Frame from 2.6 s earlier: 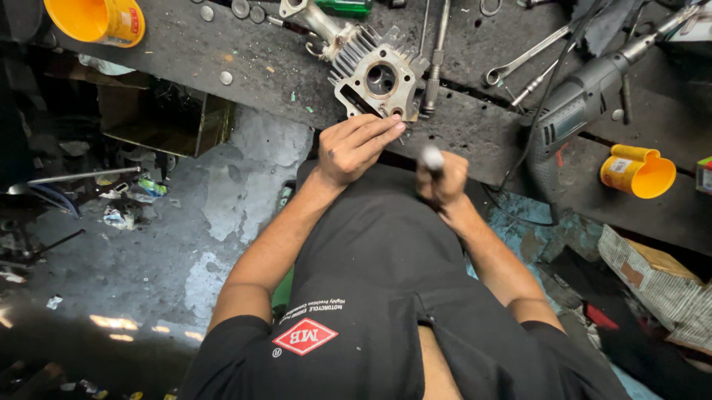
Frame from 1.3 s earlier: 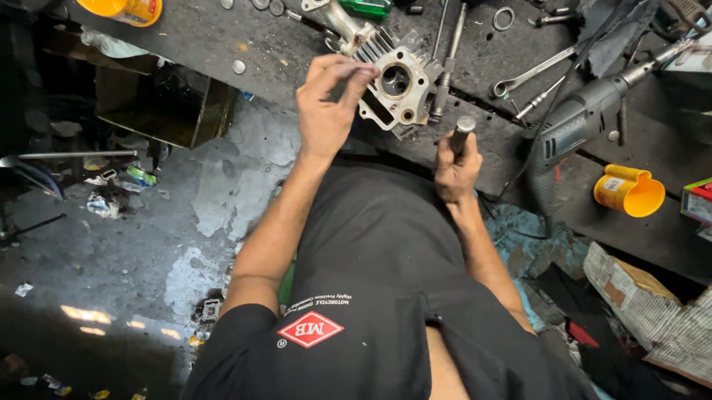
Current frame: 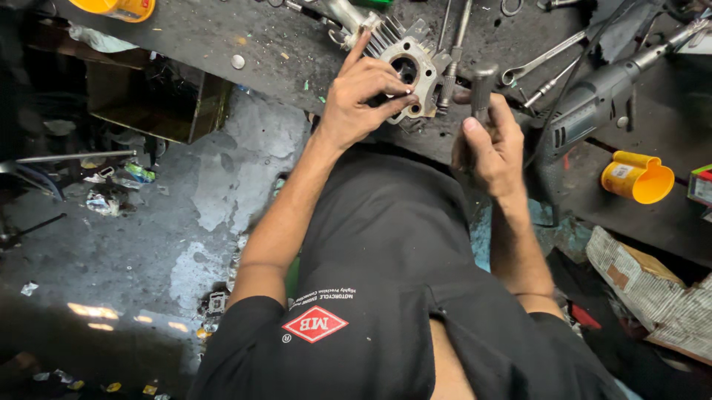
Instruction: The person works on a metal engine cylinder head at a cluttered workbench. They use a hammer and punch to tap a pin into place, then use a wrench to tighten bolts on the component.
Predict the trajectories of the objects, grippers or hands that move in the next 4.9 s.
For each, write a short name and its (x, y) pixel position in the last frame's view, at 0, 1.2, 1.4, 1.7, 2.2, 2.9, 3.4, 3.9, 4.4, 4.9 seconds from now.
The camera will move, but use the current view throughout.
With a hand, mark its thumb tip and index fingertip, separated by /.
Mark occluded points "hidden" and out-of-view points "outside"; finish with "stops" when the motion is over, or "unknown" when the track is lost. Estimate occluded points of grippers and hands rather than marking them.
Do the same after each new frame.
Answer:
small steel punch pin: (407, 91) hidden hidden hidden hidden hidden hidden hidden (358, 56) (336, 33)
splined steel shaft with flared end: (481, 94) (436, 117) (438, 119) (444, 66) (453, 77) (464, 92) (473, 120) (443, 92) (508, 85) (493, 94)
left hand: (409, 99)/(402, 90) (400, 105)/(392, 94) (405, 107)/(399, 91) (415, 106)/(408, 96) (421, 101)/(411, 90) (420, 111)/(412, 98) (413, 114)/(405, 102) (408, 116)/(401, 105) (375, 69)/(362, 63) (343, 49)/(342, 31)
right hand: (466, 121)/(460, 97) (463, 97)/(473, 53) (462, 96)/(468, 51) (470, 53)/(479, 16) (476, 38)/(487, 1) (476, 58)/(488, 26) (486, 105)/(505, 86) (454, 142)/(464, 109) (487, 133)/(496, 107) (473, 128)/(486, 110)

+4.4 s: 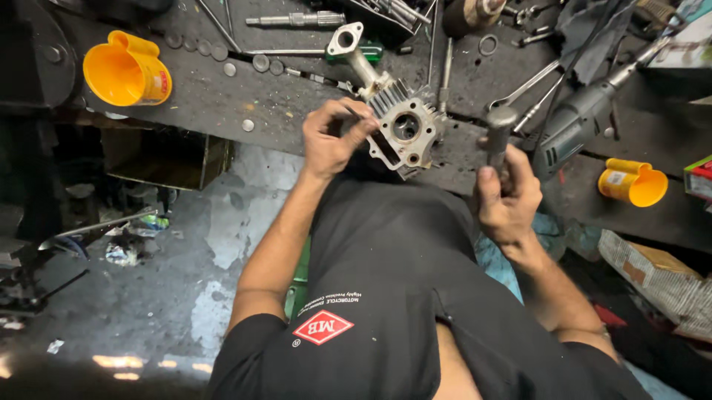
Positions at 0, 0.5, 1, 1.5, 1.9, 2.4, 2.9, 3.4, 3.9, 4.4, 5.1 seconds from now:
finned metal cylinder head: (400, 124) (400, 124) (400, 124) (400, 124) (400, 124) (403, 125) (393, 142) (373, 145) (373, 145) (372, 134) (376, 143)
small steel punch pin: (358, 113) (333, 101) (336, 82) (322, 96) (313, 107) (302, 102) stops
splined steel shaft with flared end: (497, 144) (482, 145) (482, 132) (505, 68) (503, 75) stops
long thin steel rod: hidden hidden hidden hidden hidden hidden hidden outside (403, 27) (489, 145) (498, 199)
left hand: (374, 121)/(362, 117) (344, 108)/(342, 93) (333, 87)/(339, 75) (302, 94)/(308, 85) (307, 102)/(312, 82) (354, 101)/(422, 78) (348, 167)/(369, 105) (363, 187)/(334, 134) (359, 189)/(330, 134) (359, 173)/(329, 139) (334, 166)/(377, 176)
right hand: (484, 166)/(490, 142) (471, 156)/(480, 137) (474, 148)/(491, 127) (495, 97)/(508, 78) (469, 101)/(475, 87) (455, 104)/(462, 87) (478, 133)/(483, 120) (432, 48)/(436, 18) (453, 62)/(451, 40) (462, 147)/(468, 147) (441, 173)/(439, 172)

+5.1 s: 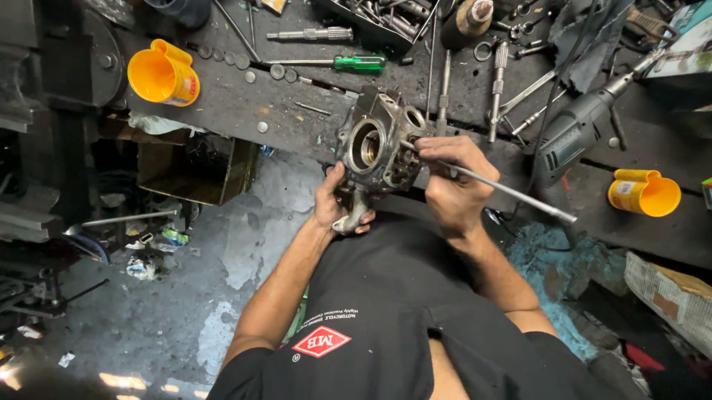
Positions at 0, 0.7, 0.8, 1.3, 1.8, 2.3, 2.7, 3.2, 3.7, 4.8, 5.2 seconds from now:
finned metal cylinder head: (378, 144) (370, 142) (371, 140) (367, 143) (374, 140) (367, 138) (369, 136) (367, 154) (357, 149) (344, 126) (345, 121)
stepped splined steel shaft: (444, 98) (444, 98) (444, 98) (444, 98) (444, 98) (444, 94) (498, 109) (606, 116) (571, 83) (525, 103) (473, 92)
long thin steel rod: (487, 181) (457, 159) (460, 158) (440, 156) (429, 139) (405, 109) (415, 121) (428, 138) (417, 165) (379, 91) (390, 82)
left hand: (336, 163)/(378, 176) (332, 164)/(371, 175) (332, 163)/(370, 176) (331, 164)/(365, 175) (335, 151)/(372, 172) (333, 155)/(368, 177) (334, 160)/(362, 186) (326, 184)/(339, 185) (291, 178)/(309, 153) (294, 122)/(286, 110) (304, 114)/(274, 101)
right hand: (432, 158)/(428, 153) (442, 151)/(446, 143) (449, 151)/(445, 148) (429, 156)/(434, 142) (435, 143)/(431, 127) (437, 112)/(456, 93) (494, 123)/(498, 105) (562, 117)/(603, 101) (536, 91)/(573, 64) (517, 116)/(513, 110) (477, 95)/(481, 80)

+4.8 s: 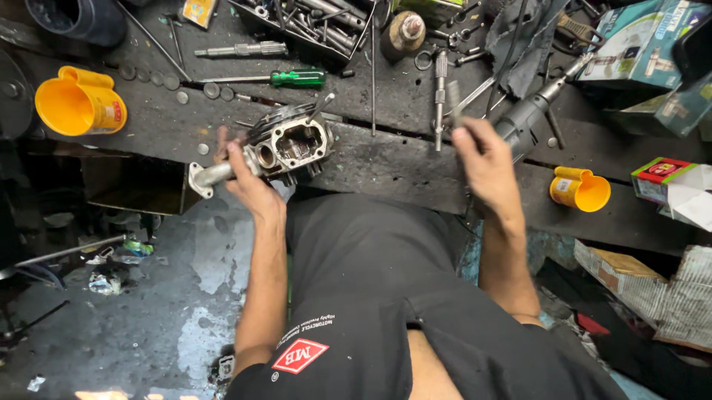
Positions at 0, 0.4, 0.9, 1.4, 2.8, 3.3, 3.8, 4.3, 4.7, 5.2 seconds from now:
finned metal cylinder head: (289, 142) (288, 139) (295, 134) (301, 116) (306, 114) (303, 113) (308, 111) (312, 115) (325, 162) (328, 182)
splined steel shaft with flared end: (439, 100) (439, 100) (434, 99) (522, 128) hidden hidden (489, 177) (456, 167) (546, 141) (423, 93)
stepped splined steel shaft: (458, 122) (411, 109) (394, 104) stops
long thin steel rod: (320, 107) (329, 99) (361, 136) (359, 127) (364, 126) (361, 123) (362, 125) (362, 128) (296, 84) (341, 142)
left hand: (232, 146)/(223, 133) (240, 139)/(207, 126) (231, 109)/(236, 103) (251, 70)/(250, 63) (260, 58)/(258, 47) (256, 58)/(256, 50) (256, 55)/(256, 46) (265, 58)/(263, 46) (316, 149)/(325, 140) (359, 238)/(372, 237)
right hand: (455, 131)/(452, 123) (417, 107)/(421, 92) (445, 119)/(429, 105) (526, 126)/(527, 119) (554, 184)/(557, 179) (531, 185)/(533, 177) (502, 183)/(501, 175) (500, 189)/(498, 179) (560, 135)/(561, 128) (422, 103)/(429, 80)

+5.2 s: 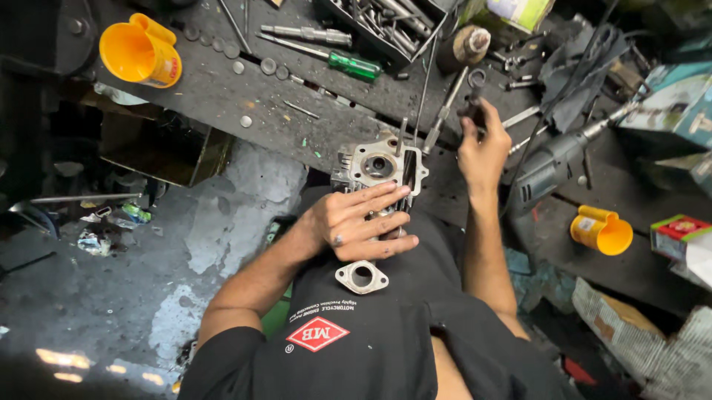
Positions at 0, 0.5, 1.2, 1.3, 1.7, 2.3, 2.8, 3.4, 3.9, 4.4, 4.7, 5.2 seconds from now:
finned metal cylinder head: (380, 172) (391, 161) (378, 106) (373, 107) (375, 135) (390, 148) (484, 173) (505, 157) (489, 150) (409, 150) (393, 123) (351, 145)
splined steel shaft with flared end: (472, 109) (456, 108) (456, 108) (456, 108) (456, 108) (489, 123) (669, 238) (658, 232) (676, 230) (477, 152) (470, 126) (460, 118)
long thin steel rod: (402, 136) (402, 134) (402, 132) hidden hidden hidden hidden hidden (267, 40) (242, 27) stops
left hand: (399, 233)/(415, 233) (404, 235)/(423, 243) (394, 160)/(412, 154) (388, 159)/(406, 155) (396, 167)/(381, 134) (344, 168)/(360, 156) (400, 185)/(411, 177) (443, 175)/(454, 160) (442, 163)/(450, 153) (397, 158)/(413, 149) (398, 158)/(400, 142) (336, 188)/(326, 153)
right hand: (469, 119)/(481, 97) (429, 173)/(402, 168) (411, 163)/(409, 149) (420, 155)/(415, 143) (421, 123)/(428, 106) (479, 115)/(487, 109) (677, 269)/(678, 230) (636, 220)/(649, 211) (655, 213)/(668, 208) (469, 150)/(479, 140) (460, 143)/(478, 120) (438, 129)/(448, 115)

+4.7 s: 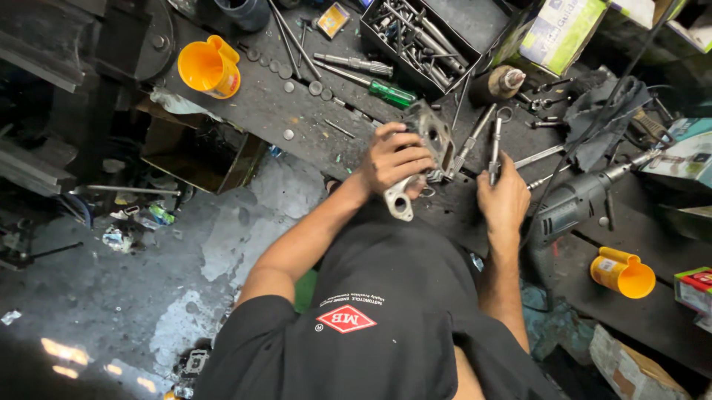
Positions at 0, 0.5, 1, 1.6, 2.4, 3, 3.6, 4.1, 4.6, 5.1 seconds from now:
finned metal cylinder head: (426, 142) (382, 161) (378, 162) (378, 162) (378, 162) (378, 162) (378, 162) (382, 158) stops
left hand: (427, 175)/(430, 161) (362, 201)/(358, 167) (321, 159)/(327, 145) (333, 135)/(330, 127) (350, 81)/(345, 59) outside (339, 154)/(334, 126) (350, 190)/(335, 141) (352, 190)/(342, 135) (350, 190)/(348, 136)
right hand: (484, 171)/(503, 150) (466, 154)/(476, 142) (421, 143)/(427, 131) (436, 160)/(439, 151) (463, 157)/(464, 148) (474, 194)/(470, 186) (428, 161)/(438, 138) (398, 163)/(435, 128) (406, 165)/(437, 148) (404, 161)/(434, 143)

